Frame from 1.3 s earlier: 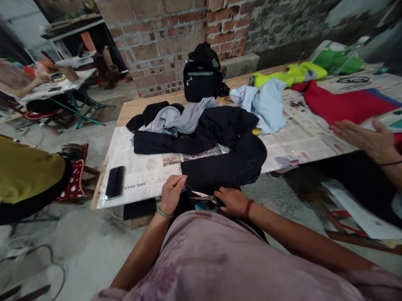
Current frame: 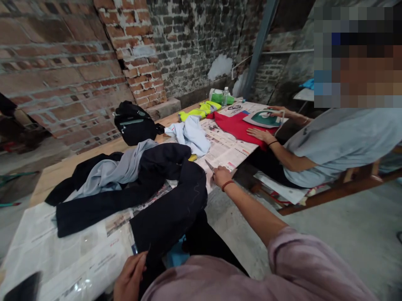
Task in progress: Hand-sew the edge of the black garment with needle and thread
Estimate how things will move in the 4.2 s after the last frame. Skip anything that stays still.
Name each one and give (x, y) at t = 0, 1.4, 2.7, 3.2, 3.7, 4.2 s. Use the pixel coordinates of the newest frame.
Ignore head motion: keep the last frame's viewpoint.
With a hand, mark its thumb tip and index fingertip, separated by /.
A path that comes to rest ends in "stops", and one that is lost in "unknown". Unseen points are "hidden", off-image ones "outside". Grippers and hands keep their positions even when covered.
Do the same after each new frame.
blue-handled scissors: (212, 170) hidden (206, 186) stops
black garment: (157, 201) (134, 202) (139, 203) stops
needle with thread: hidden hidden (172, 254) (178, 246) (180, 247) (178, 249)
left hand: (146, 260)/(147, 253) (88, 235)/(88, 237) (177, 253)/(182, 252) (175, 249)/(180, 248) (180, 258)/(181, 254) (179, 254)/(179, 256)
right hand: (212, 175)/(213, 170) (206, 165)/(204, 161) (168, 251)/(171, 252) (176, 238)/(177, 240) stops

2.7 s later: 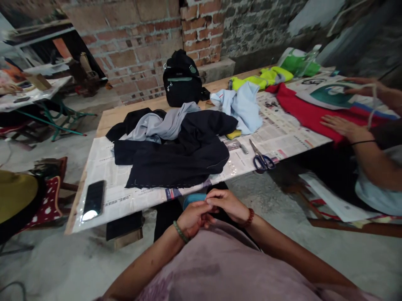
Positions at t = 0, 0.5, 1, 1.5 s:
right hand: (206, 200)/(206, 201) (214, 192)/(214, 195) stops

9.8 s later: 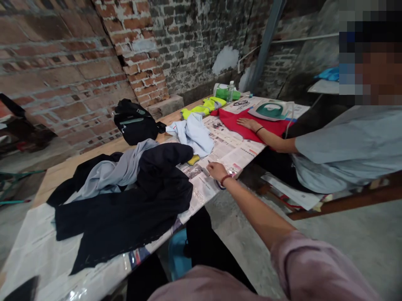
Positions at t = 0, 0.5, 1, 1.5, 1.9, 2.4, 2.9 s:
small grey thread spool: (209, 165) (211, 169) (217, 219) (220, 213) (221, 205) (220, 212) (214, 218)
right hand: (207, 167)/(207, 169) (209, 170)/(209, 173) (218, 214)/(215, 215) (222, 211)/(216, 206) (225, 205)/(224, 202) (220, 209)/(217, 203) (217, 224)/(212, 214)

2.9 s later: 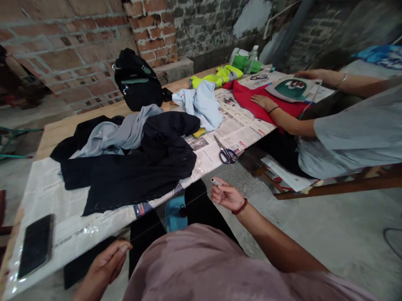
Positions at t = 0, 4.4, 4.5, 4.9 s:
right hand: (218, 187)/(214, 179) (169, 200)/(165, 199) (165, 228)/(160, 224) (179, 248)/(172, 242)

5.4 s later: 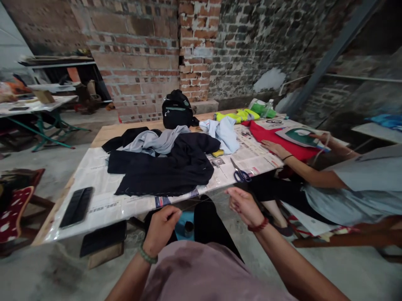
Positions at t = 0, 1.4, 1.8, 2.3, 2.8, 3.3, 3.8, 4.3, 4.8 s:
needle with thread: (202, 201) (208, 193) (207, 199) hidden hidden hidden (206, 197) (206, 196) (208, 199)
left hand: (181, 212)/(182, 217) (197, 181)/(197, 185) (193, 182)/(194, 185) (201, 191)/(202, 196) (199, 199)/(202, 203) (201, 199)/(200, 206) (201, 199)/(203, 205) (203, 205)/(203, 192) (208, 201)/(209, 201)
right hand: (229, 190)/(227, 194) (225, 209)/(219, 208) (228, 218)/(222, 217) (223, 211)/(218, 201) (202, 200)/(201, 194) (204, 200)/(203, 199) (209, 194)/(208, 197) (210, 194)/(209, 199) (211, 196)/(209, 200)

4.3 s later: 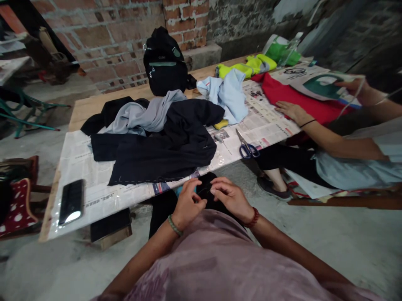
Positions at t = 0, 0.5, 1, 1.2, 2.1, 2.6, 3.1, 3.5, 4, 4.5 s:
blue-handled scissors: (247, 147) (247, 147) (247, 147) (247, 147) (245, 142) (248, 161) (236, 203) (223, 205) (221, 205) (237, 184)
left hand: (204, 200)/(204, 185) (210, 197)/(211, 195) (207, 192)/(206, 197) (206, 191)/(205, 196) (206, 189)/(205, 193) (202, 191)/(202, 195) (204, 190)/(204, 192) stops
right hand: (212, 190)/(211, 194) (213, 192)/(211, 196) (222, 185)/(221, 181) (237, 188)/(237, 187) (245, 150)/(248, 146) (245, 168)/(247, 162) (234, 210)/(226, 204) (222, 211)/(216, 206) (220, 211)/(216, 208) (233, 186)/(230, 184)

